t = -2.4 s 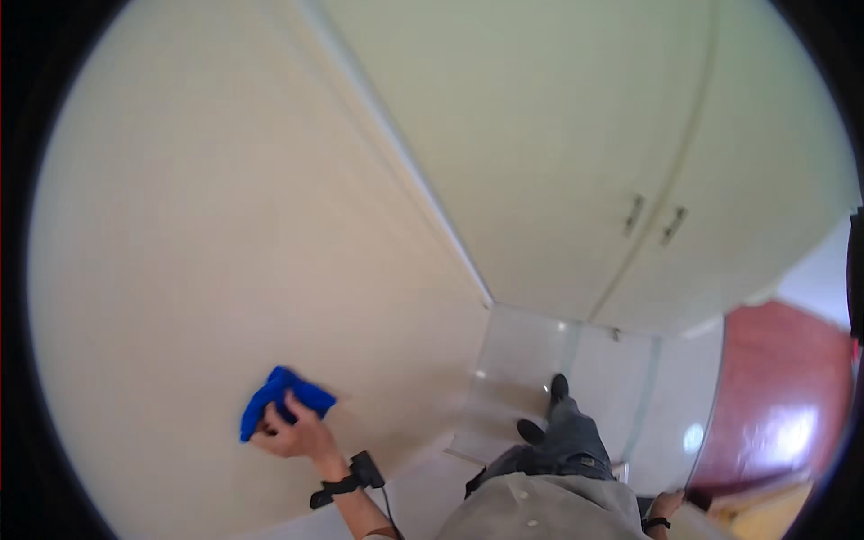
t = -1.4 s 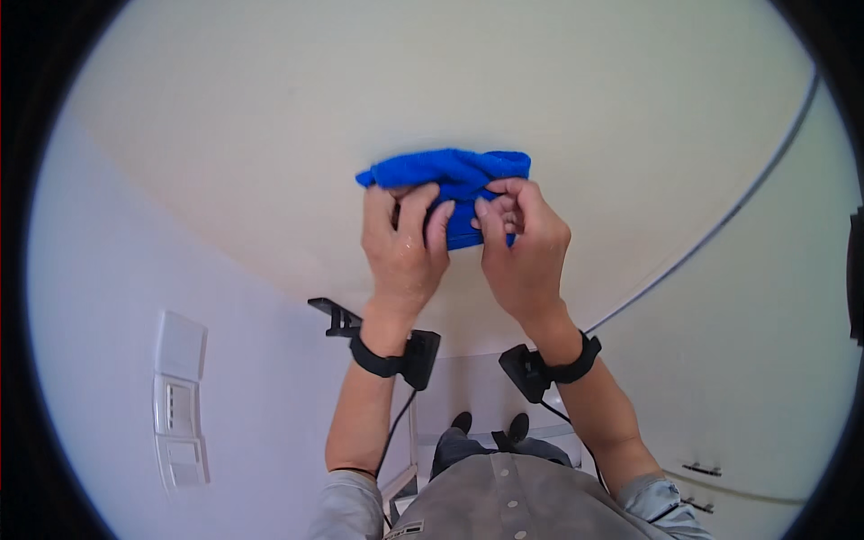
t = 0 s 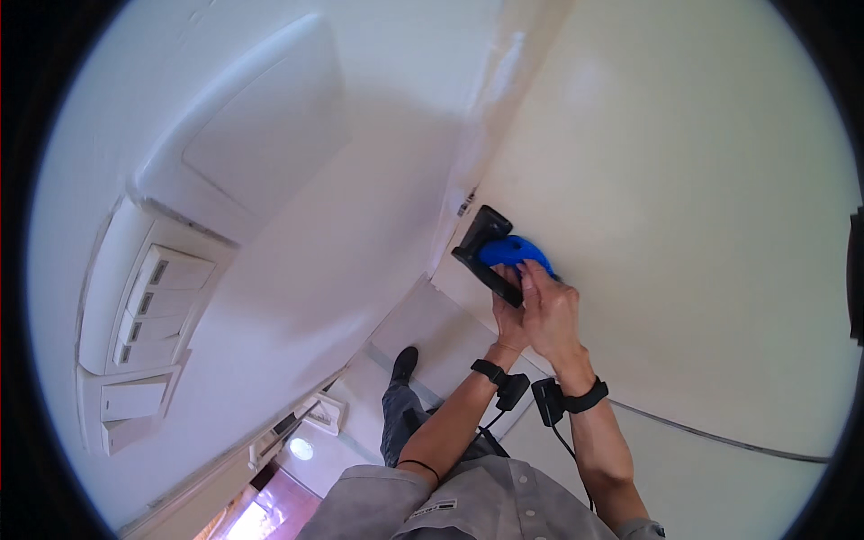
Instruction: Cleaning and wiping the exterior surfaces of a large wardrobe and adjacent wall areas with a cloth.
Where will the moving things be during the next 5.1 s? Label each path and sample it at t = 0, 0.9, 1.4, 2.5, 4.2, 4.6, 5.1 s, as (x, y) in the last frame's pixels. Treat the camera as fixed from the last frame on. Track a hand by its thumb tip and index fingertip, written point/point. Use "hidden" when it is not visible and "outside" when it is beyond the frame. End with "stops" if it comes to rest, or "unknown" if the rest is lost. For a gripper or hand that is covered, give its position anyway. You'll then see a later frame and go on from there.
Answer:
blue cleaning cloth: (517, 254) (499, 303) (500, 284) (560, 296) (681, 364) (575, 323) (696, 371)
left hand: (538, 293)/(511, 266) (505, 324)/(503, 313) (517, 317)/(514, 295) (553, 306)/(550, 296) (669, 345)/(657, 350) (586, 326)/(565, 326) (674, 356)/(665, 355)
right hand: (524, 280)/(523, 267) (504, 325)/(508, 315) (526, 308)/(526, 301) (564, 307)/(579, 312) (663, 356)/(687, 366) (575, 325)/(575, 322) (680, 370)/(705, 375)

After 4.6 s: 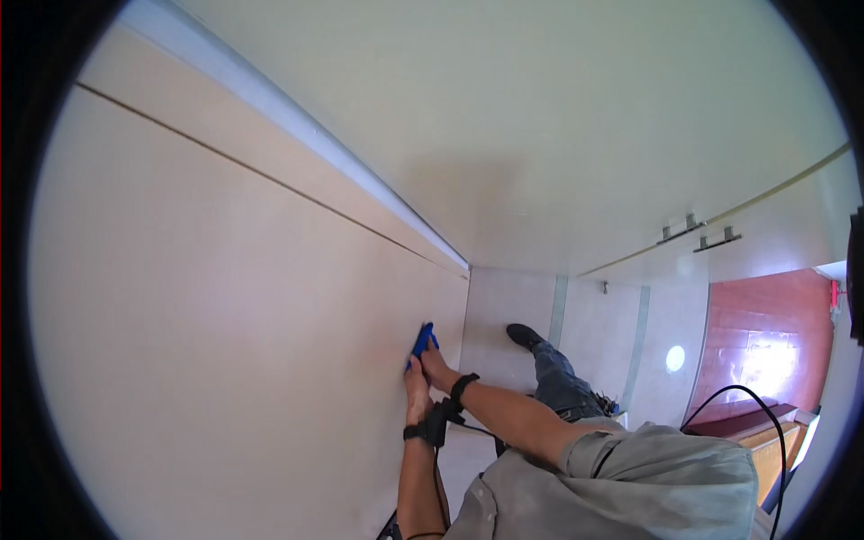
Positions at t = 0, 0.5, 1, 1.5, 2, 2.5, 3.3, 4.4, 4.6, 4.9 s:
blue cleaning cloth: (423, 343) (390, 218) (444, 235) (422, 267) (464, 254) (448, 252) (412, 306) (385, 361) (422, 356) (420, 362)
left hand: (416, 348)/(430, 349) (378, 311)/(392, 288) (434, 274)/(439, 265) (449, 345)/(439, 333) (425, 367)/(424, 367) (425, 354)/(425, 352) (450, 317)/(442, 310) (408, 361)/(402, 355) (434, 361)/(432, 352) (429, 365)/(426, 359)
right hand: (424, 343)/(425, 327) (396, 272)/(380, 227) (440, 254)/(447, 226) (426, 292)/(422, 265) (461, 261)/(468, 245) (442, 268)/(446, 247) (424, 328)/(410, 319) (408, 353)/(395, 355) (438, 353)/(428, 355) (438, 360)/(424, 358)

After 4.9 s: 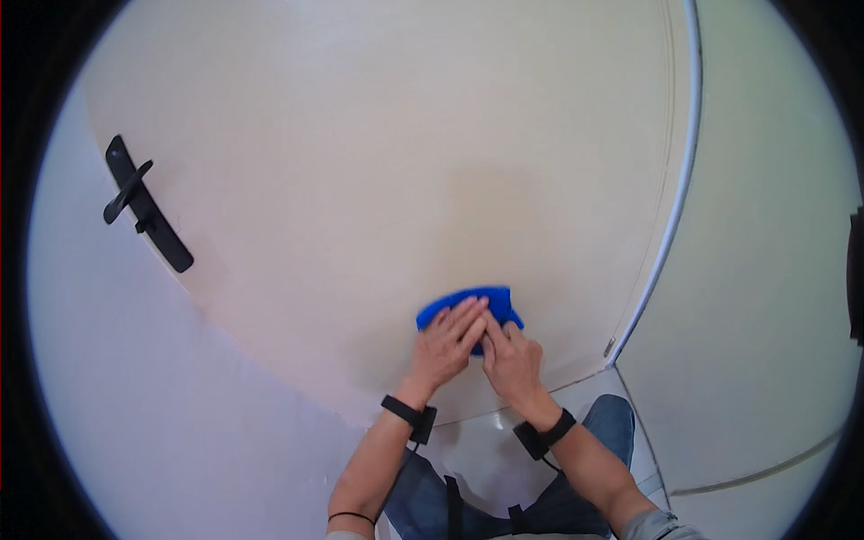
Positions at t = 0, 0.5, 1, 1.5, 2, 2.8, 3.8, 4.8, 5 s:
blue cleaning cloth: (473, 308) (395, 272) (389, 229) (401, 341) (298, 255) (355, 348) (381, 406) (406, 409) (430, 403)
left hand: (470, 331)/(484, 313) (408, 302)/(402, 279) (408, 266)/(409, 239) (414, 360)/(410, 341) (327, 280)/(315, 259) (351, 359)/(353, 356) (395, 426)/(393, 426) (406, 411)/(405, 410) (424, 408)/(421, 407)
right hand: (487, 338)/(483, 309) (407, 301)/(396, 272) (417, 259)/(409, 230) (417, 351)/(408, 339) (325, 273)/(310, 256) (360, 371)/(350, 361) (409, 432)/(391, 423) (419, 416)/(413, 411) (435, 412)/(427, 406)

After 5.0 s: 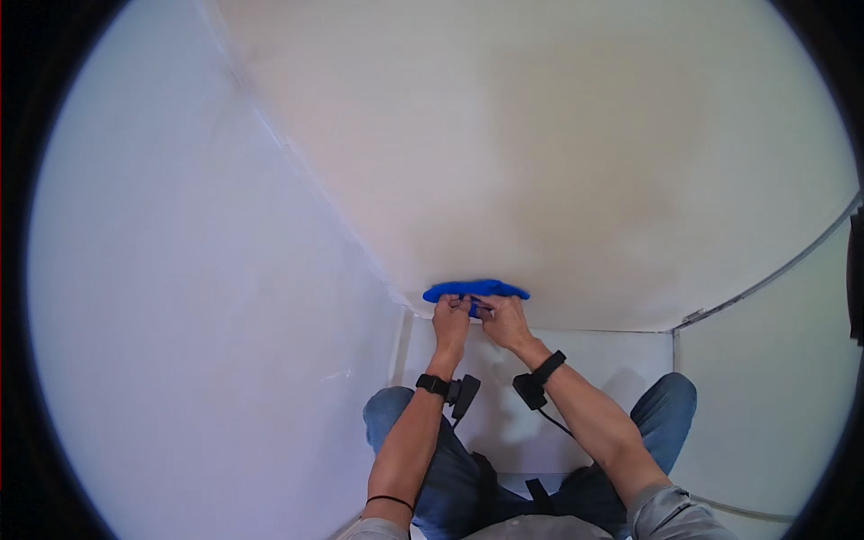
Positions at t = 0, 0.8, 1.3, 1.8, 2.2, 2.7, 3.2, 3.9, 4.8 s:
blue cleaning cloth: (475, 292) (440, 266) (546, 266) (452, 170) (583, 199) (683, 252) (577, 250) (724, 292) (635, 317)
left hand: (464, 296)/(459, 294) (432, 279)/(423, 271) (529, 281)/(518, 266) (430, 186)/(413, 180) (564, 209)/(540, 199) (667, 266)/(660, 249) (526, 255)/(519, 243) (699, 184)/(713, 177) (695, 188)/(701, 192)
right hand: (481, 307)/(473, 296) (449, 277)/(441, 268) (550, 277)/(545, 267) (449, 195)/(441, 181) (592, 216)/(578, 204) (678, 250)/(682, 256) (550, 256)/(579, 252) (716, 281)/(732, 291) (638, 310)/(636, 318)

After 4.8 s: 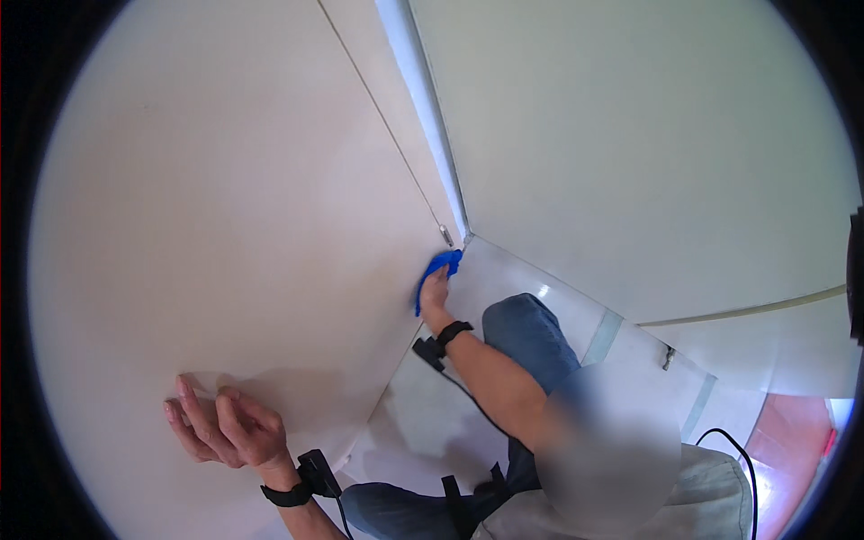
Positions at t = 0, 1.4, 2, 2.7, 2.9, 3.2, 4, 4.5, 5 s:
blue cleaning cloth: (436, 271) (424, 344) (402, 317) (351, 394) (397, 310) (429, 277) (398, 318) stops
left hand: (214, 399)/(217, 394) (242, 395)/(249, 379) (235, 380)/(253, 375) (244, 369)/(257, 364) (288, 441)/(285, 437) (382, 436)/(379, 433) (391, 405)/(381, 397) (398, 411)/(388, 402) (398, 414)/(387, 404)
right hand: (428, 269)/(440, 267) (410, 352)/(401, 352) (407, 300)/(393, 298) (354, 387)/(348, 391) (394, 299)/(387, 305) (421, 270)/(432, 259) (380, 313)/(397, 298) (383, 313)/(406, 292) (390, 304)/(399, 298)

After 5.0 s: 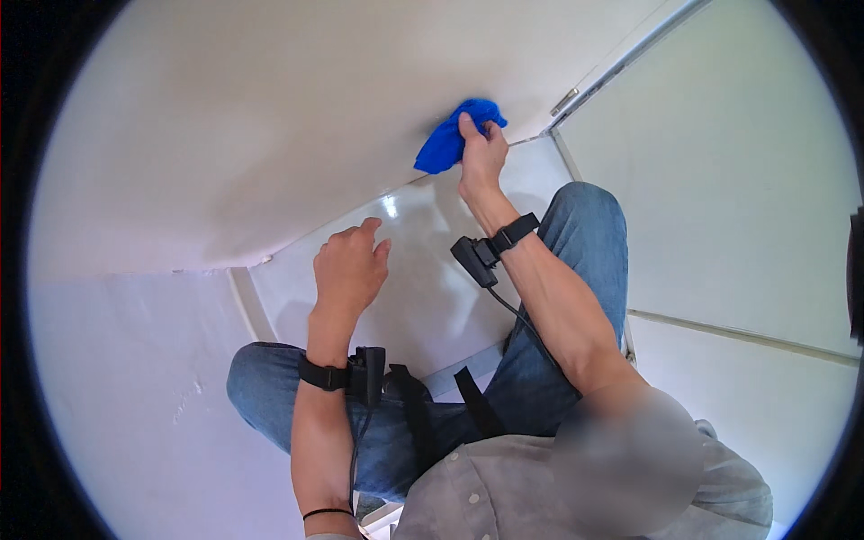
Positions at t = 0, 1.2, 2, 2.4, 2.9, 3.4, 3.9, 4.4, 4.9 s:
blue cleaning cloth: (455, 134) (432, 96) (344, 140) (336, 214) (315, 226) (262, 242) (290, 228) (212, 215) (365, 192)
left hand: (382, 245)/(373, 225) (225, 256)/(214, 253) (255, 249)/(244, 241) (234, 276)/(222, 271) (172, 329)/(171, 325) (188, 330)/(183, 322) (178, 347)/(176, 340) (184, 309)/(184, 305) (179, 360)/(176, 355)
right hand: (459, 118)/(466, 122) (399, 143)/(404, 110) (371, 172)/(337, 166) (365, 224)/(343, 225) (345, 230)/(331, 228) (289, 251)/(272, 252) (312, 244)/(304, 240) (253, 227)/(227, 226) (389, 206)/(371, 205)

